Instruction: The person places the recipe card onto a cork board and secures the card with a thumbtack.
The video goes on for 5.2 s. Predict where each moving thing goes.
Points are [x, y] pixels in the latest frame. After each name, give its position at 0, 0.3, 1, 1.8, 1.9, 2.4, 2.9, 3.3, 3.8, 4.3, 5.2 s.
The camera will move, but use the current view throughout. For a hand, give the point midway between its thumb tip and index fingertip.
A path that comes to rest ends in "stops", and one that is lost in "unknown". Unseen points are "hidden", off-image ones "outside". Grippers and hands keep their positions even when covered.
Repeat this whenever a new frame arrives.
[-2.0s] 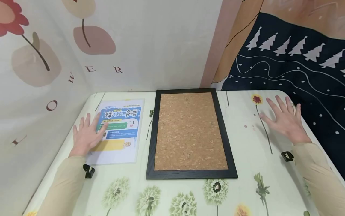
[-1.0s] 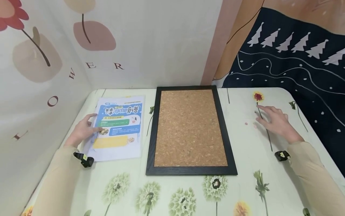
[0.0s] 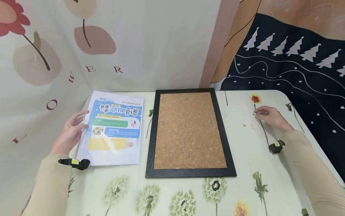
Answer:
laminated recipe card: [112, 128] [111, 124] [132, 121] [148, 121] [149, 120] [158, 117] [164, 114] [171, 115] [182, 120] [187, 124] [189, 125]
white thumbtack: [254, 113] [254, 113] [253, 113] [247, 109] [247, 108] [241, 106] [229, 98] [220, 94] [213, 91] [211, 93] [196, 95]
left hand: [84, 117] [81, 115] [103, 111] [120, 110] [122, 110] [130, 107] [136, 106] [144, 107] [156, 111] [159, 115] [160, 116]
right hand: [252, 113] [250, 113] [250, 112] [245, 108] [244, 107] [238, 104] [226, 97] [216, 92] [210, 89] [207, 91] [191, 94]

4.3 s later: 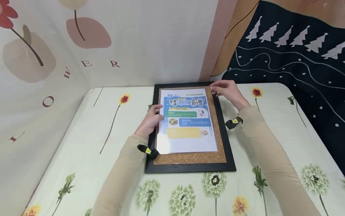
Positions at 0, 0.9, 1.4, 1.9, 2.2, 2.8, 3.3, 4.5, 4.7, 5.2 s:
white thumbtack: [211, 88] [195, 90] [191, 90] [186, 89] [183, 89] stops
right hand: [207, 86] [191, 89] [185, 89] [181, 88] [178, 88] stops

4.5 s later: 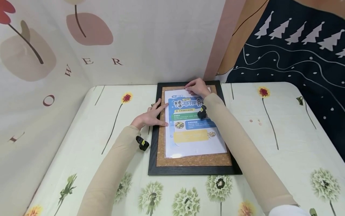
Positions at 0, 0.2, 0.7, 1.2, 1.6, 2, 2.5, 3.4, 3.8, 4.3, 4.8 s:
right hand: [181, 88] [182, 87] [182, 88] [181, 88] [181, 88] [182, 88] [194, 98] [230, 112] [248, 113] [255, 116] [254, 118]

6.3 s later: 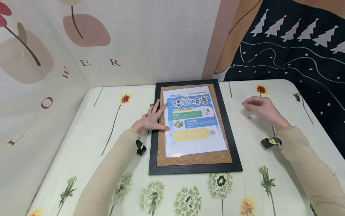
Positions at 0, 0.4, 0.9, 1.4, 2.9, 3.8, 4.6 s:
pale yellow thumbtack: [243, 104] [237, 102] [228, 103] [219, 101] [177, 111] [165, 114] [164, 114]
right hand: [240, 104] [234, 101] [224, 102] [214, 101] [172, 112] [160, 116] [159, 116]

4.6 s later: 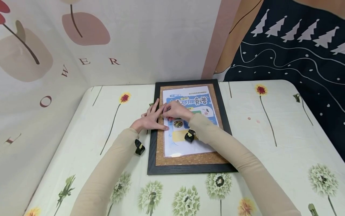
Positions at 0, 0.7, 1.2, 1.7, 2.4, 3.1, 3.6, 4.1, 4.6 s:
right hand: [158, 116] [158, 116] [160, 117] [160, 116] [160, 116] [166, 115] [182, 115] [198, 114] [215, 110]

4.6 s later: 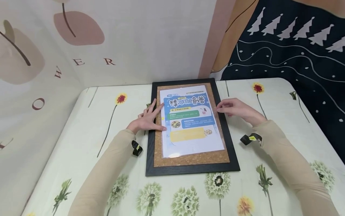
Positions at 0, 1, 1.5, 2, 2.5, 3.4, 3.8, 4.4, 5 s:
pink thumbtack: [256, 120] [256, 120] [255, 119] [256, 119] [258, 118] [244, 114] [236, 115] [222, 111] [215, 111]
right hand: [212, 109] [246, 108] [251, 118] [252, 118] [254, 116] [242, 114] [233, 115] [220, 112] [212, 112]

